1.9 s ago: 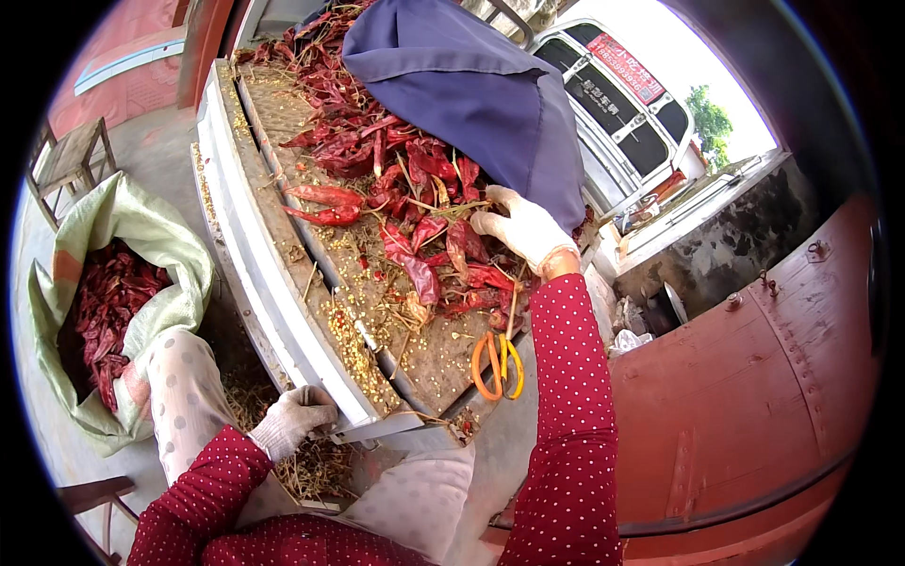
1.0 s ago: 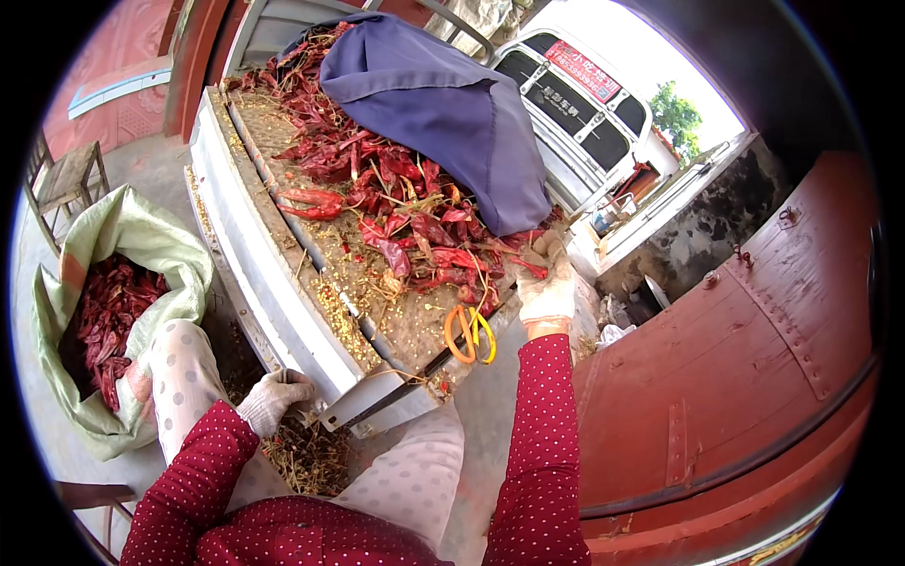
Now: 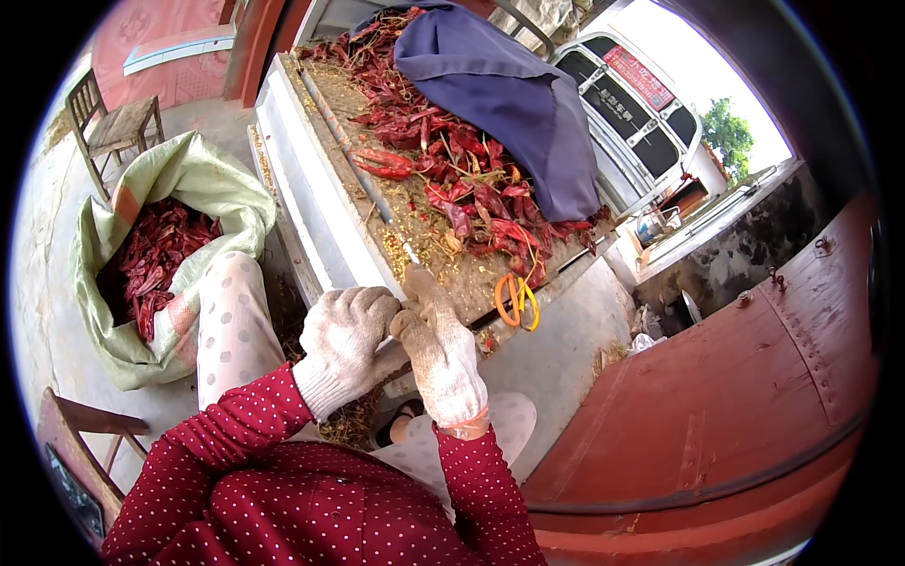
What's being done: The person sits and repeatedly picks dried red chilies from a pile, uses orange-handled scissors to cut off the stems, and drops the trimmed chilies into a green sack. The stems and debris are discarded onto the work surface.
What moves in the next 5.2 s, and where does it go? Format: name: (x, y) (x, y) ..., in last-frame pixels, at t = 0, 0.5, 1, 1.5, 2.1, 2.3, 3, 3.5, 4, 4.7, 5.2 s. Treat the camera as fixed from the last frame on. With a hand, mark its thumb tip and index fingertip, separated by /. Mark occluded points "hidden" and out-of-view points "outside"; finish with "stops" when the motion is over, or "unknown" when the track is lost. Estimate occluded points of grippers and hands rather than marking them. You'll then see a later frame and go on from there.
dried red chili: (435, 336) (398, 361) (371, 358) (382, 373) (378, 373) (378, 371) (354, 352) (380, 354) hidden hidden (329, 301)
left hand: (391, 346)/(387, 315) (393, 366)/(395, 368) (372, 347)/(382, 356) (387, 365)/(398, 362) (384, 367)/(386, 366) (384, 369)/(387, 366) (358, 345)/(363, 352) (375, 350)/(379, 352) (426, 368)/(424, 375) (372, 313)/(379, 321) (312, 280)/(334, 279)
right hand: (393, 320)/(409, 279) (447, 346)/(445, 315) (394, 356)/(405, 329) (399, 350)/(405, 346) (410, 341)/(399, 348) (411, 342)/(399, 344) (422, 348)/(428, 344) (548, 262)/(557, 255) (573, 222)/(580, 215) (495, 208)/(492, 193) (430, 279)/(422, 272)

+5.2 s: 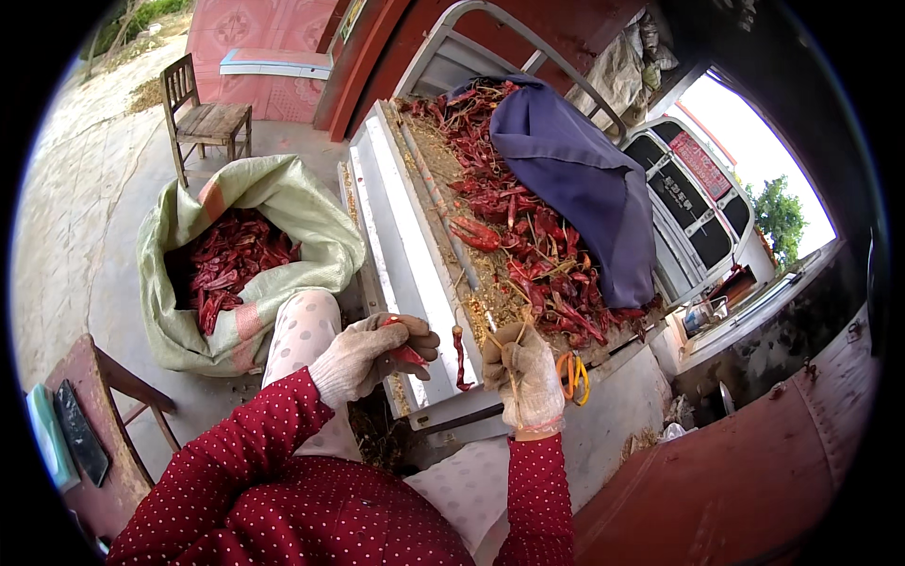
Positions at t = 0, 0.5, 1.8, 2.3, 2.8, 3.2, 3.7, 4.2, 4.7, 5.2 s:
dried red chili: (404, 348) (420, 364) (414, 383) (409, 380) (389, 366) (377, 360) (384, 344) (399, 366) (400, 379) (399, 389)
thin dark red chili: (461, 361) (429, 383) (418, 373) (420, 374) hidden hidden hidden hidden hidden hidden
long dark red chili: hidden hidden hidden hidden hidden (574, 303) (450, 349) (408, 357) (415, 368) (419, 380)
left hand: (400, 328)/(418, 330) (420, 353)/(435, 349) (426, 381)/(429, 376) (416, 373)/(420, 366) (399, 364)/(399, 355) (388, 352)/(387, 347) (403, 346)/(416, 332) (417, 375)/(420, 350) (423, 381)/(428, 365) (416, 399)/(424, 382)
right hand: (507, 347)/(501, 339) (440, 379)/(448, 365) (437, 364)/(435, 362) (449, 350)/(435, 354) (520, 327)/(529, 314) (576, 293)/(573, 290) (507, 357)/(502, 350) (442, 368)/(447, 336) (431, 368)/(434, 350) (452, 351)/(440, 367)

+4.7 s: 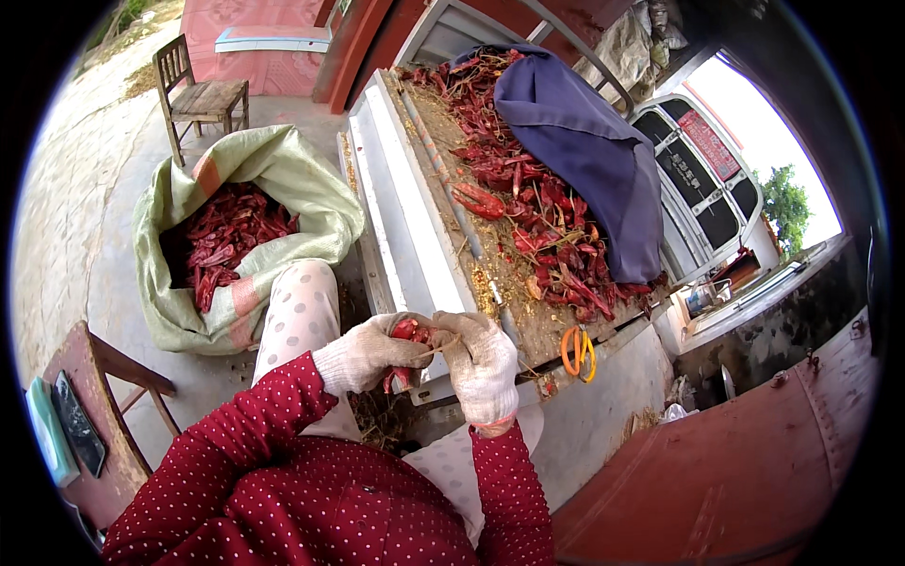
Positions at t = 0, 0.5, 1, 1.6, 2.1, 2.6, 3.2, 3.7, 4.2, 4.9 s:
dried red chili: (403, 351) (401, 362) (395, 350) (392, 350) (396, 344) (413, 347) (407, 349) (408, 360) (412, 363) (248, 200)
small dried red chili: hidden hidden hidden (550, 278) (559, 289) (449, 341) (424, 333) (425, 341) (430, 346) hidden
left hand: (427, 354)/(432, 337) (420, 372)/(428, 354) (414, 356)/(418, 336) (411, 353)/(411, 344) (412, 335)/(414, 332) (429, 348)/(440, 333) (430, 359)/(433, 333) (432, 357)/(439, 344) (434, 366)/(437, 353) (242, 172)/(247, 179)
right hand: (435, 340)/(438, 321) (457, 322)/(444, 339) (501, 348)/(498, 328) (539, 292)/(545, 292) (566, 297)/(556, 297) (449, 356)/(438, 365) (441, 351)/(441, 326) (447, 350)/(441, 342) (475, 338)/(464, 334) (512, 336)/(515, 334)

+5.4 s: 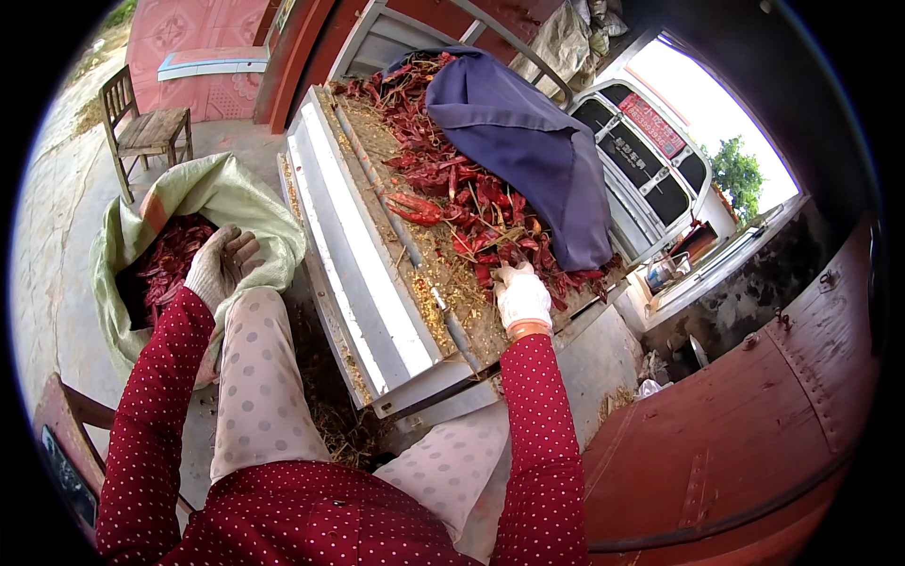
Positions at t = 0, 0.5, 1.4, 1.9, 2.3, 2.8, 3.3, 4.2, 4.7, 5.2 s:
dried red chili: (509, 265) (504, 264) (404, 329) (404, 343) (424, 364) (369, 350) (369, 350) (390, 388) (399, 365) (394, 372)
wrinkled dried red chili: hidden hidden hidden hidden hidden hidden (508, 294) (408, 357) (406, 364) (403, 372)
left hand: (229, 225)/(232, 234) (388, 326)/(393, 281) (401, 316)/(415, 327) (418, 360)/(415, 352) (419, 368)/(419, 370) (384, 346)/(384, 349) (380, 328)/(391, 338) (415, 373)/(425, 366) (409, 385)/(413, 371) (398, 397)/(400, 376)
right hand: (501, 283)/(503, 272) (522, 264)/(520, 255) (427, 334)/(430, 306) (428, 340)/(424, 329) (444, 334)/(434, 334) (491, 294)/(493, 278) (535, 288)/(527, 273) (426, 368)/(424, 350) (425, 358)/(420, 359) (432, 351)/(420, 361)

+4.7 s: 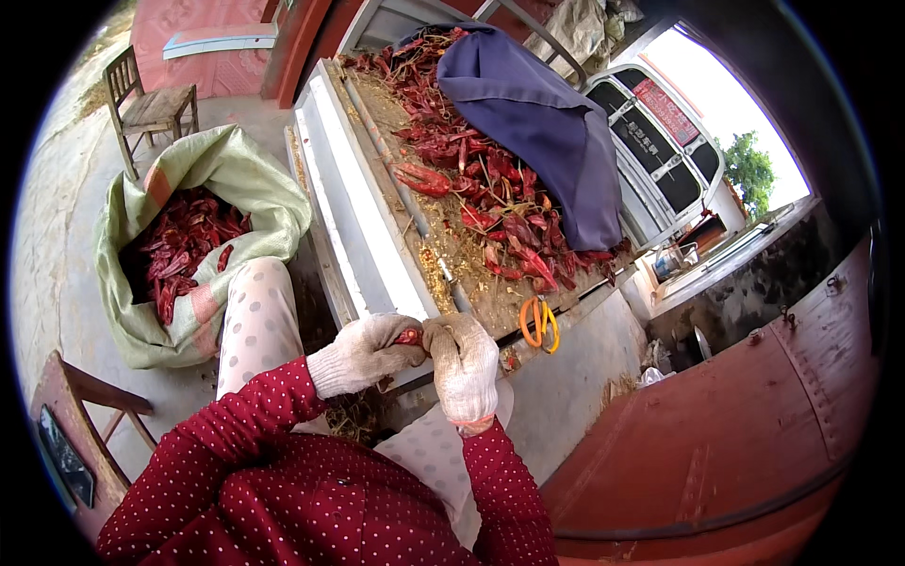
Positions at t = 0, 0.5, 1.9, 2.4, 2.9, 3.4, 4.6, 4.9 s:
orange-handled scissors: (539, 320) (539, 320) (539, 320) (537, 314) (560, 315) (619, 302) (452, 387) (448, 387)
dried red chili: (404, 338) (399, 346) (378, 333) (374, 339) (378, 348) (380, 353) (380, 367) (376, 369)
wrinkled dried red chili: (412, 337) (408, 345) (388, 329) (392, 326) (394, 336) (395, 340) (397, 350) (394, 353)
left hand: (415, 359)/(418, 345) (403, 371)/(405, 350) (386, 346)/(393, 332) (381, 314)/(398, 332) (382, 322)/(395, 341) (384, 326)/(400, 342) (391, 350)/(402, 363) (387, 358)/(408, 370)
right hand: (431, 331)/(427, 332) (440, 325)/(426, 335) (438, 329)/(430, 330) (531, 327)/(547, 320) (562, 320)/(570, 319) (625, 310)/(633, 303) (437, 418)/(472, 381) (436, 423)/(473, 376)

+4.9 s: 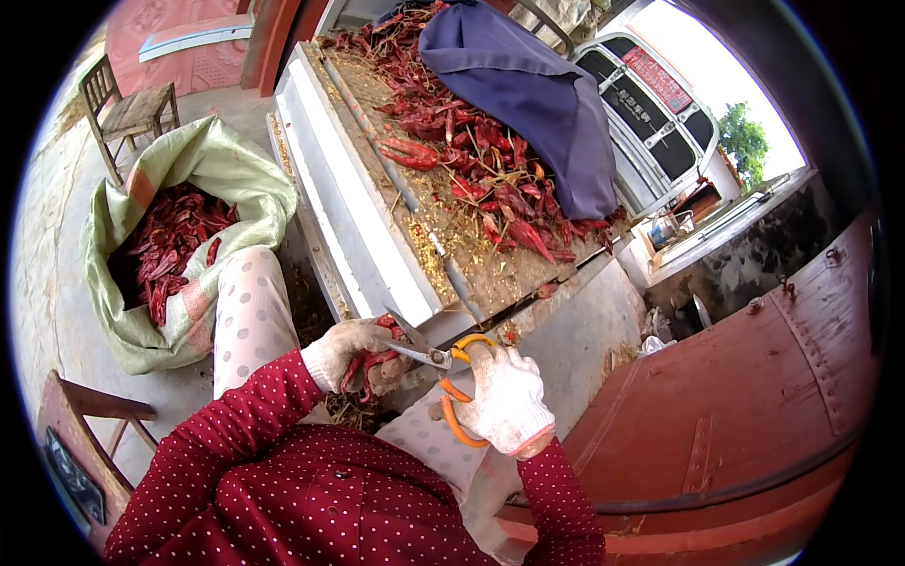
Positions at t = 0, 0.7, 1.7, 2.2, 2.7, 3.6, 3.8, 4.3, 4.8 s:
orange-handled scissors: (447, 366) (454, 381) (448, 413) (436, 396) (412, 375) (410, 377) (392, 373) (390, 365) (441, 375)
dried red chili: (372, 352) (374, 352) (375, 324) (367, 310) (353, 308) (344, 318) (346, 313) (355, 304) (343, 303)
wrinkled dried red chili: (389, 334) (386, 333) (388, 326) (381, 310) (367, 295) (360, 296) (361, 291) (370, 281) (355, 282)
left hand: (382, 340)/(405, 351) (383, 347)/(391, 338) (377, 346)/(387, 323) (373, 328)/(380, 309) (364, 305)/(371, 295) (350, 299)/(362, 307) (350, 288)/(361, 301) (354, 277)/(364, 298) (340, 272)/(354, 295)
right hand: (437, 404)/(472, 353) (446, 413)/(476, 375) (507, 403)/(435, 465) (497, 394)/(424, 452) (462, 380)/(398, 429) (467, 385)/(402, 425) (443, 385)/(379, 420) (403, 385)/(367, 411) (435, 399)/(455, 381)

